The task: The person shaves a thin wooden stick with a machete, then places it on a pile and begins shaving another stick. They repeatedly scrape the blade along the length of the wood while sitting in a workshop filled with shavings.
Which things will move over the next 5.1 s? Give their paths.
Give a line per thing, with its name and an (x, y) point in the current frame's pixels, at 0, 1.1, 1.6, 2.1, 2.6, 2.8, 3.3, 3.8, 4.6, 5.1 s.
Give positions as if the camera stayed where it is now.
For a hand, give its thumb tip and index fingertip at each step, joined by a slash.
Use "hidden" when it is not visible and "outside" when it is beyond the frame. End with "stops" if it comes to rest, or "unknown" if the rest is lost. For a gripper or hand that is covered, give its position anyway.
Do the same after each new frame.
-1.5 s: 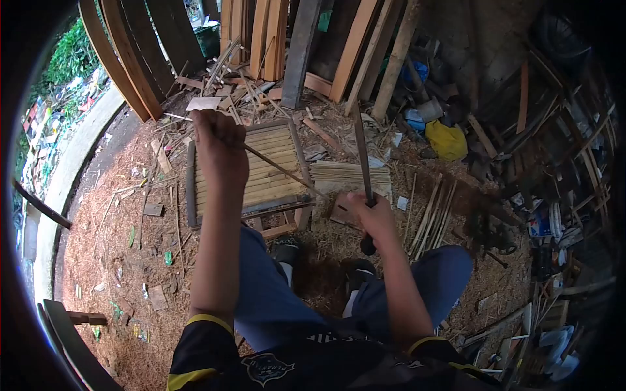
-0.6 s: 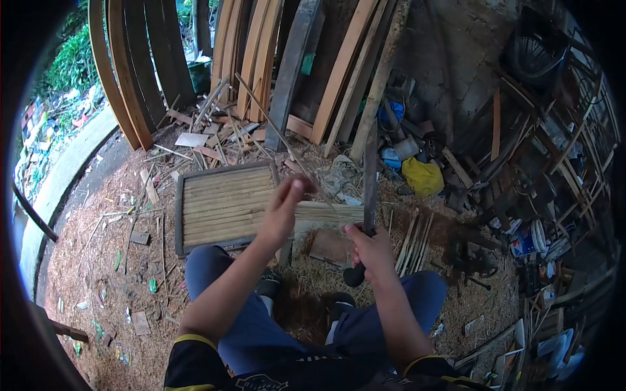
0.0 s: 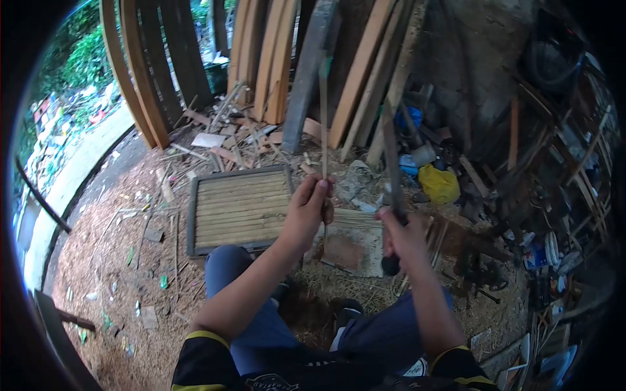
machete with black handle: (394, 186) (390, 158) (372, 180) (324, 186) (330, 193) (334, 186) (337, 204) (378, 172) (457, 181) (414, 170)
thin wooden stick: (325, 161) (306, 159) (315, 164) (358, 165) (363, 174) (365, 180) (368, 186) (369, 192) (388, 247) (377, 229)
left hand: (323, 182)/(332, 183) (302, 194)/(309, 192) (310, 198)/(319, 204) (340, 206)/(346, 217) (347, 212)/(353, 226) (349, 217)/(355, 229) (353, 224)/(358, 237) (349, 227)/(353, 240) (361, 269)/(360, 286) (365, 243)/(365, 256)
right hand: (383, 211)/(379, 220) (388, 206)/(394, 198) (363, 196)/(379, 196) (358, 212)/(380, 210) (365, 217)/(388, 212) (368, 207)/(387, 207) (378, 216)/(394, 214) (396, 202)/(407, 208) (434, 195)/(432, 201) (405, 198)/(405, 216)

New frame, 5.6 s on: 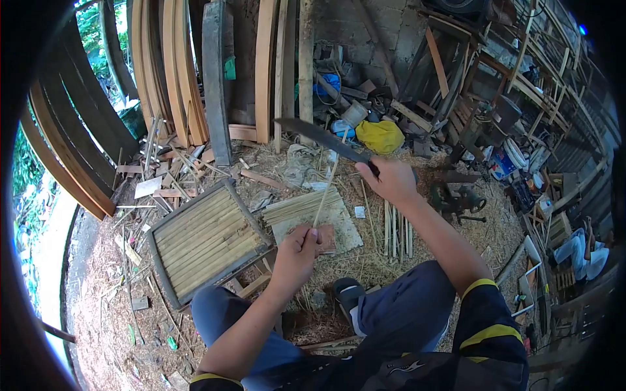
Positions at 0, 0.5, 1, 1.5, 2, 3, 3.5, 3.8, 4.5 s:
machete with black handle: (337, 146) (341, 163) (345, 143) (306, 188) (307, 188) (317, 173) (289, 203) (291, 197) (346, 124)
thin wooden stick: (321, 207) (315, 205) (267, 192) (242, 195) (244, 194) (294, 219) (292, 217) (294, 216) (299, 223)
left hand: (313, 231)/(317, 244) (304, 237)/(307, 251) (277, 217)/(286, 216) (250, 204)/(259, 198) (241, 204)/(224, 188) (291, 223)/(299, 233) (290, 219)/(298, 231) (290, 217)/(299, 229) (295, 222)/(301, 233)
right hand: (354, 174)/(373, 175) (361, 177)/(378, 176) (353, 161)/(357, 188) (313, 228)/(319, 226) (319, 229)/(322, 226) (347, 192)/(359, 194) (323, 213)/(340, 200) (323, 206)/(341, 192) (359, 150)/(368, 161)

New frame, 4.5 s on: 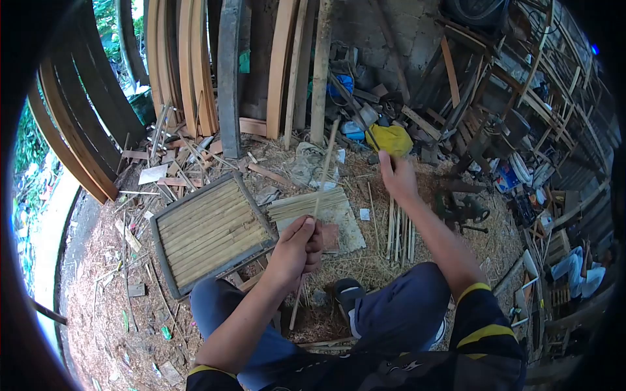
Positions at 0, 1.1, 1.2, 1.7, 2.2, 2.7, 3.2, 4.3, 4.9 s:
machete with black handle: (364, 125) (330, 171) (358, 140) (316, 193) (323, 185) (331, 165) (327, 192) (350, 167) (331, 158)
left hand: (310, 217)/(316, 229) (312, 225)/(313, 234) (313, 226)/(317, 235) (315, 219)/(319, 229) (314, 225)/(312, 232) (309, 221)/(317, 235) (314, 228)/(313, 236) (319, 233)/(323, 246) (317, 227)/(325, 239)
right hand: (375, 152)/(382, 164) (353, 182)/(371, 184) (373, 157)/(385, 171) (340, 205)/(363, 198) (351, 200)/(371, 197) (357, 186)/(374, 191) (351, 197)/(374, 193) (364, 180)/(381, 182) (355, 181)/(372, 180)

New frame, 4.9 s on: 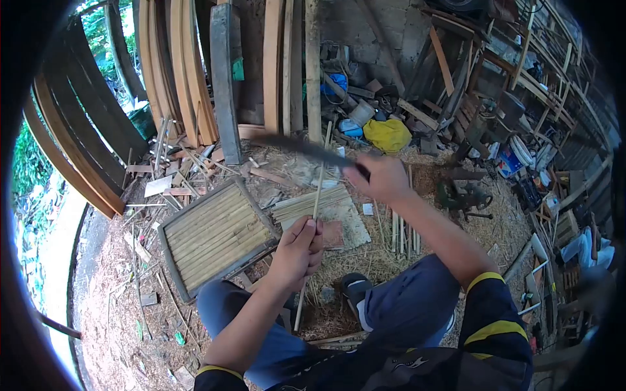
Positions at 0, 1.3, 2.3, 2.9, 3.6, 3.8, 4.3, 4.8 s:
machete with black handle: (321, 154) (354, 144) (317, 179) (328, 229) (326, 221) (323, 232) (338, 242) (347, 229)
thin wooden stick: (314, 220) (309, 214) (254, 189) (263, 190) (255, 182) (243, 200) (235, 239) (243, 207)
left hand: (310, 219)/(318, 231) (307, 214)/(315, 224) (261, 195)/(262, 198) (266, 194)/(267, 198) (212, 175)/(224, 160) (194, 160)/(199, 145) (182, 187)/(172, 172) (230, 189)/(225, 184)
right hand: (345, 174)/(363, 172) (362, 152)/(371, 171) (314, 215)/(325, 221) (310, 258)/(320, 268) (309, 260)/(319, 270) (307, 268)/(318, 274) (323, 269)/(331, 275) (332, 254)/(335, 258)

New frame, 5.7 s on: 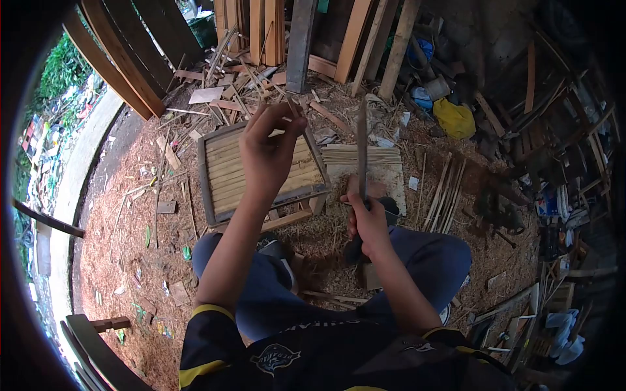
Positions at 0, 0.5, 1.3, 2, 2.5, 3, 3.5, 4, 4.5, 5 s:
machete with black handle: (362, 176) (303, 127) (288, 140) (293, 144) (293, 143) (303, 152) (295, 148) (309, 159) (294, 151) (311, 162)
thin wooden stick: (303, 132) (299, 139) (299, 159) (304, 163) (302, 165) (305, 165) (307, 169) (307, 173) (308, 180) (306, 181)
left hand: (297, 121)/(295, 115) (297, 137)/(290, 136) (285, 157)/(280, 153) (291, 161)/(286, 155) (292, 165)/(290, 157) (296, 165)/(293, 158) (297, 171)/(296, 163) (296, 177)/(297, 169) (300, 182)/(302, 175) (297, 185)/(298, 178)
right hand: (352, 193)/(343, 200) (319, 168)/(305, 194) (308, 181)/(306, 208) (312, 190)/(313, 214) (318, 188)/(318, 216) (322, 194)/(321, 219) (321, 193)/(319, 222) (327, 191)/(328, 221) (326, 197)/(324, 229) (327, 194)/(324, 217)

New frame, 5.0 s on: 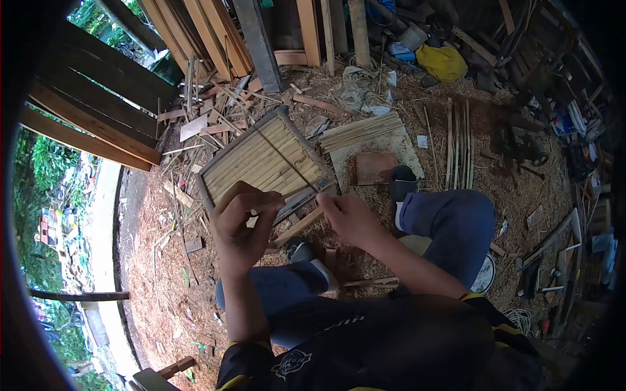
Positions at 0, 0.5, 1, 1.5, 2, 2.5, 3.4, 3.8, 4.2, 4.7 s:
machete with black handle: (293, 168) (270, 176) (278, 173) (259, 170) (267, 170) (257, 170) (292, 170) (306, 172) (275, 186) (291, 181)
thin wooden stick: (282, 199) (280, 199) (280, 196) (276, 188) (254, 188) (254, 191) (268, 200) (270, 199) (275, 199) (275, 201)
left hand: (276, 205)/(271, 201) (274, 205)/(271, 199) (270, 200)/(266, 195) (268, 195)/(254, 182) (239, 194)/(228, 183) (242, 196)/(230, 192) (254, 210)/(244, 208) stops
right hand: (319, 197)/(328, 218) (308, 207)/(324, 228) (316, 209)/(327, 233) (300, 209)/(317, 233) (302, 205)/(313, 226) (298, 210)/(313, 232) (323, 206)/(334, 224) (330, 202)/(340, 223) (314, 222)/(323, 240) (320, 211)/(330, 229)

